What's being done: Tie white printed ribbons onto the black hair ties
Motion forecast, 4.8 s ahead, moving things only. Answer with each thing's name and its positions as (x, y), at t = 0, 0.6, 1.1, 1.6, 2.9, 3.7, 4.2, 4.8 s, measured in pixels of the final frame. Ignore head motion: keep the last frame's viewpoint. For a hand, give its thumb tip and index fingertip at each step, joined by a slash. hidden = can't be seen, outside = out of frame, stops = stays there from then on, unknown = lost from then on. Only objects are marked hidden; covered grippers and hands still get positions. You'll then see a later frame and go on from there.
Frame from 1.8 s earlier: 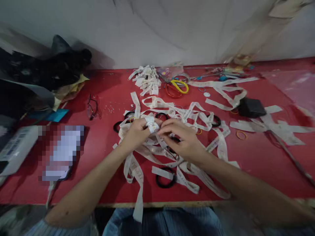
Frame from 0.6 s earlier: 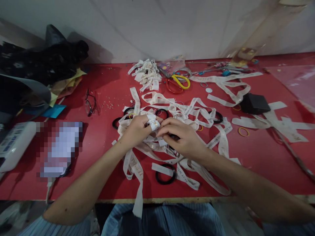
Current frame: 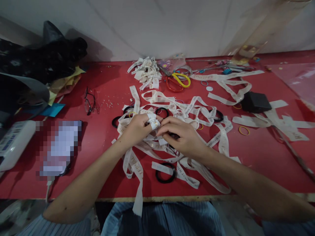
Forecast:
white printed ribbon: (155, 123) (155, 123) (154, 123) (154, 123) (152, 122) (149, 119) (146, 116) (143, 114)
left hand: (157, 122)/(163, 122) (157, 122)/(163, 124) (156, 123)/(160, 129) (157, 123)/(159, 129) (164, 120)/(170, 107) (161, 110)/(164, 112) (152, 99)/(166, 112) (148, 100)/(163, 112)
right hand: (164, 132)/(157, 137) (163, 132)/(157, 137) (163, 132)/(157, 137) (164, 132)/(157, 137) (163, 127)/(160, 120) (164, 129)/(155, 123) (163, 128)/(155, 121) (165, 124)/(167, 123)

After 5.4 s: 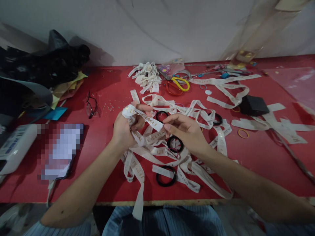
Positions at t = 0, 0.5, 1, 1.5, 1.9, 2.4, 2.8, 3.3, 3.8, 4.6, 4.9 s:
black hair tie: (162, 117) (162, 117) (162, 116) (161, 115) (161, 124) (160, 127) (160, 131) (158, 132) stops
left hand: (133, 98)/(150, 110) (134, 98)/(147, 110) (136, 100)/(148, 111) (139, 101)/(149, 113) (139, 101)/(151, 111) (140, 100)/(149, 114) (141, 101)/(149, 113) (142, 101)/(151, 113) (142, 102)/(151, 113) stops
right hand: (164, 126)/(164, 123) (167, 128)/(162, 128) (162, 130)/(157, 124) (160, 131)/(156, 121) (164, 127)/(158, 125) (166, 126)/(159, 125) (167, 125)/(156, 124) (165, 128)/(160, 125) (168, 126)/(169, 126) (168, 129)/(167, 127) (167, 130)/(165, 129)

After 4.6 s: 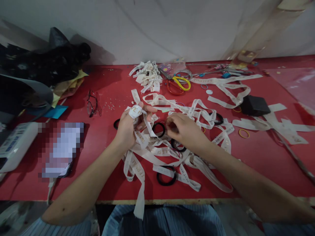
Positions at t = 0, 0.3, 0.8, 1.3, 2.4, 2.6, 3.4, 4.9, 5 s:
white printed ribbon: (137, 112) (137, 112) (137, 112) (140, 114) (155, 127) stops
left hand: (144, 101)/(154, 113) (145, 102)/(154, 112) (145, 102)/(154, 112) (150, 102)/(157, 114) (165, 124)/(164, 135) (164, 124)/(166, 134) stops
right hand: (169, 128)/(168, 127) (167, 130)/(166, 128) (165, 127)/(164, 127) (165, 128)/(160, 128) (158, 140)/(157, 138) stops

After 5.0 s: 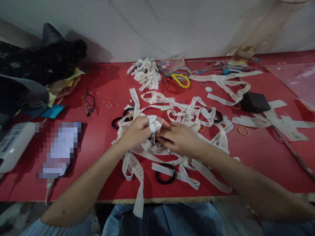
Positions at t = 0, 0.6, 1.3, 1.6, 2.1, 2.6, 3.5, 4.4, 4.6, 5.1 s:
white printed ribbon: (154, 125) (154, 125) (152, 123) (141, 115) (142, 116) (141, 117) (139, 116) (140, 116) (139, 116) (145, 122)
left hand: (162, 123)/(166, 130) (163, 123)/(165, 131) (161, 120)/(162, 130) (148, 106)/(153, 118) (150, 108)/(154, 117) (148, 108)/(154, 116) (145, 107)/(153, 113) (146, 107)/(154, 112) (147, 106)/(154, 113) (153, 113)/(161, 120)
right hand: (158, 138)/(156, 137) (158, 138)/(157, 137) (158, 139)/(155, 138) (158, 139)/(155, 138) (163, 129)/(156, 127) (161, 130)/(156, 128) (163, 135)/(158, 136) (162, 127)/(157, 122) (161, 129)/(155, 118) (159, 131)/(154, 119)

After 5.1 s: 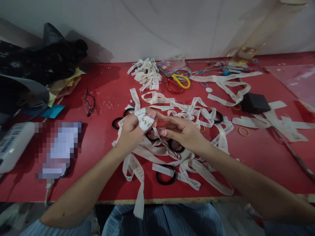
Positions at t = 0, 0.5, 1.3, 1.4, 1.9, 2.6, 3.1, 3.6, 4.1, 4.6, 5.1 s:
white printed ribbon: (146, 122) (157, 130) stops
left hand: (154, 113)/(162, 120) (168, 131)/(175, 133) (169, 131)/(174, 134) (168, 131)/(174, 134) (167, 132)/(169, 136) (169, 130)/(175, 132) (171, 132)/(176, 132) (170, 131)/(175, 131) (170, 130)/(174, 131) (170, 131)/(174, 132) (168, 132)/(171, 132)
right hand: (160, 132)/(155, 120) (161, 133)/(156, 120) (161, 132)/(157, 121) (161, 133)/(157, 121) (161, 133)/(156, 122) (163, 133)/(158, 120) (165, 133)/(159, 121) (165, 132)/(160, 120) (165, 131)/(159, 121) (165, 131)/(159, 121) (163, 134)/(161, 125)

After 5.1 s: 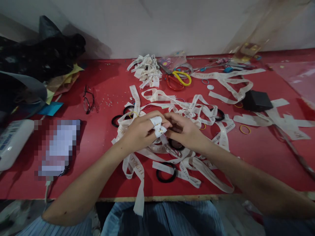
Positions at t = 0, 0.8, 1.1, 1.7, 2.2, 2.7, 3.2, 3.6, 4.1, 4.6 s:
left hand: (169, 130)/(172, 129) (168, 130)/(171, 130) (167, 130)/(167, 131) (166, 130)/(166, 130) (166, 131)/(166, 132) stops

